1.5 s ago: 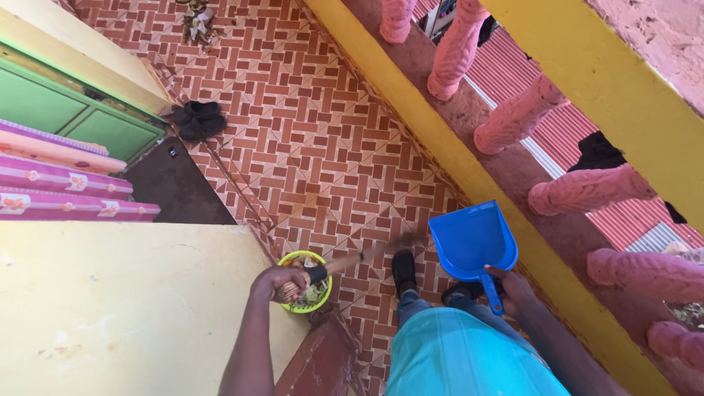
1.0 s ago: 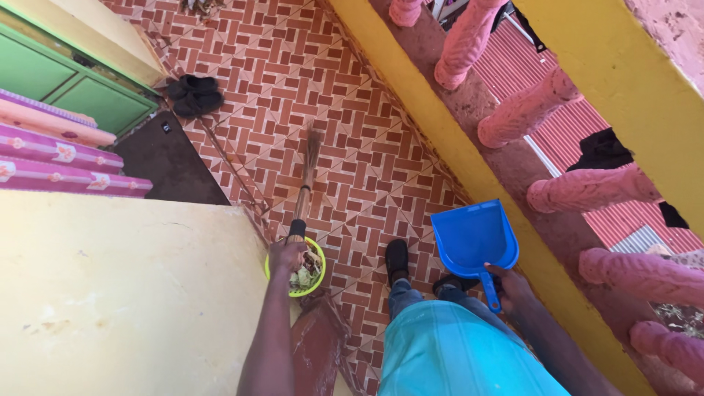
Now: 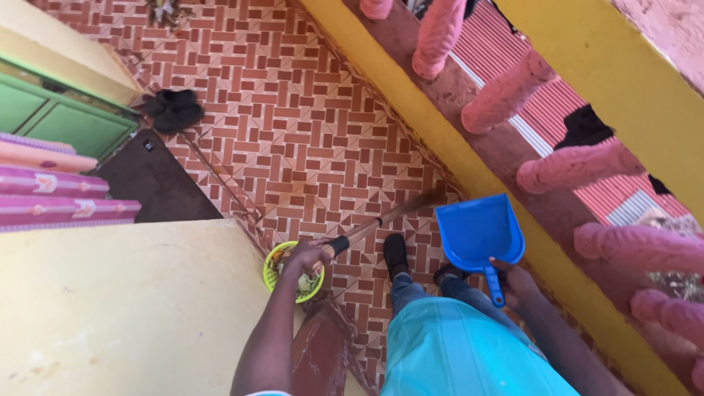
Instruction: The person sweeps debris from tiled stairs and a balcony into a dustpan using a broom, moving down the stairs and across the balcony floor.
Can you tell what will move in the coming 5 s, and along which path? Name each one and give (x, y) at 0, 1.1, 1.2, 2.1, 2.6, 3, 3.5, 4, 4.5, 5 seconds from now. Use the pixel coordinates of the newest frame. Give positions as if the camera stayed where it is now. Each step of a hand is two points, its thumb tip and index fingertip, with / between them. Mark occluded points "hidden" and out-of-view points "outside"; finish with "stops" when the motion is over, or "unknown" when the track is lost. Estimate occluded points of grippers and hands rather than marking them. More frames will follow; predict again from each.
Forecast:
straw hand broom: (374, 223) (394, 197) (370, 168) (288, 188) (301, 224) (275, 185) (296, 213) (269, 198) (231, 160) (235, 140)
blue plastic dustpan: (480, 236) (482, 237) (485, 240) (465, 220) (428, 184) (394, 123) (350, 90) (320, 62) (290, 60) (308, 44)
left hand: (327, 263)/(327, 242) (358, 225)/(357, 215) (354, 199)/(353, 196) (309, 245)/(294, 235) (294, 264)/(292, 261) (325, 217)/(326, 222) (354, 211)/(357, 215) (302, 181)/(306, 184) (284, 156)/(289, 159) (267, 131)/(272, 137)
right hand: (491, 258)/(490, 263) (494, 262)/(494, 267) (497, 265)/(496, 269) (477, 242)/(477, 243) (444, 201)/(442, 204) (408, 134)/(408, 142) (367, 95)/(370, 97) (336, 64)/(342, 68) (307, 57)/(314, 60) (324, 44)/(330, 45)

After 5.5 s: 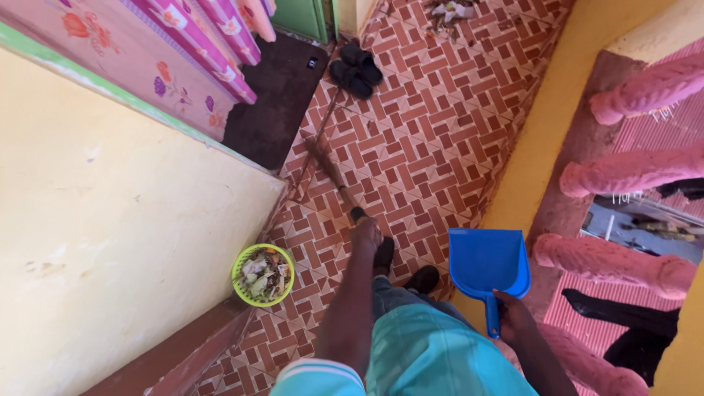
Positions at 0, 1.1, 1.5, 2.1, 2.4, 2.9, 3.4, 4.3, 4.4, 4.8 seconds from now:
straw hand broom: (341, 189) (363, 168) (393, 176) (390, 146) (396, 155) (430, 181) (390, 210) (393, 190) (405, 151) (428, 69)
blue plastic dustpan: (488, 265) (484, 269) (481, 270) (488, 282) (488, 281) (480, 279) (501, 290) (482, 253) (469, 236) (459, 223)
left hand: (376, 215)/(372, 222) (382, 227)/(377, 229) (408, 217)/(406, 222) (409, 184)/(406, 189) (402, 214)/(398, 215) (432, 216)/(430, 222) (419, 240)/(418, 243) (356, 175)/(355, 171) (362, 150)/(360, 147) (376, 107)/(379, 91)
right hand: (493, 286)/(491, 288) (487, 292)/(486, 295) (486, 293)/(486, 294) (490, 305)/(488, 306) (490, 304)/(483, 303) (481, 303)/(479, 301) (497, 311)/(492, 306) (467, 261)/(466, 260) (456, 245)/(455, 245) (440, 229)/(439, 231)

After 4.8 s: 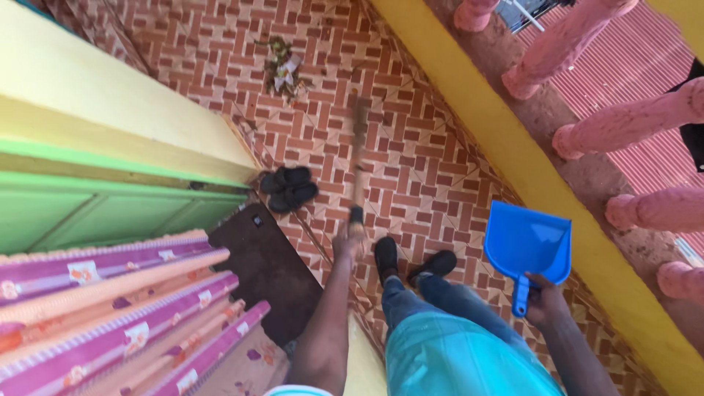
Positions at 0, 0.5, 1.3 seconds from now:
straw hand broom: (359, 171) (410, 223) (429, 199)
left hand: (367, 239)/(349, 222) (389, 255)/(388, 250) (405, 232)/(401, 223)

